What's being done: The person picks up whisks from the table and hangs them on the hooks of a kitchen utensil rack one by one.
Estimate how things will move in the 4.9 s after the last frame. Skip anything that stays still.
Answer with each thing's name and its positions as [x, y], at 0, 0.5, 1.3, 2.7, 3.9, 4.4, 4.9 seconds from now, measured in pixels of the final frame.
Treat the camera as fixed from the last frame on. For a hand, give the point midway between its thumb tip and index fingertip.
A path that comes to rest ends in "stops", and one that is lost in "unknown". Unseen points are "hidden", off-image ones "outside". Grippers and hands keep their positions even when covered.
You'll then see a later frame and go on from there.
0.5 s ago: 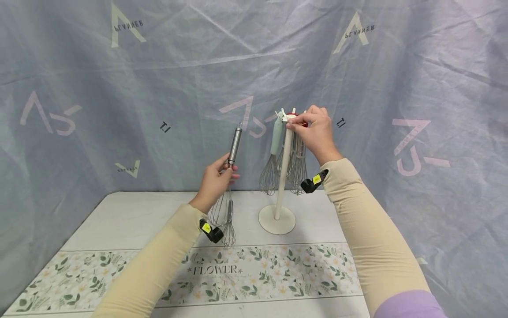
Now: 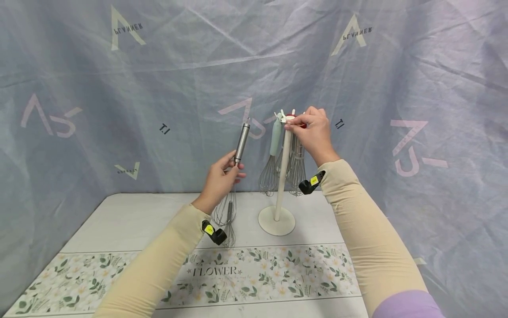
large steel whisk: [236, 169] [243, 167] [251, 166] [267, 165] [273, 161] stops
left hand: [238, 157] [246, 155] [254, 155] [267, 175] [251, 202] [238, 203] [227, 204]

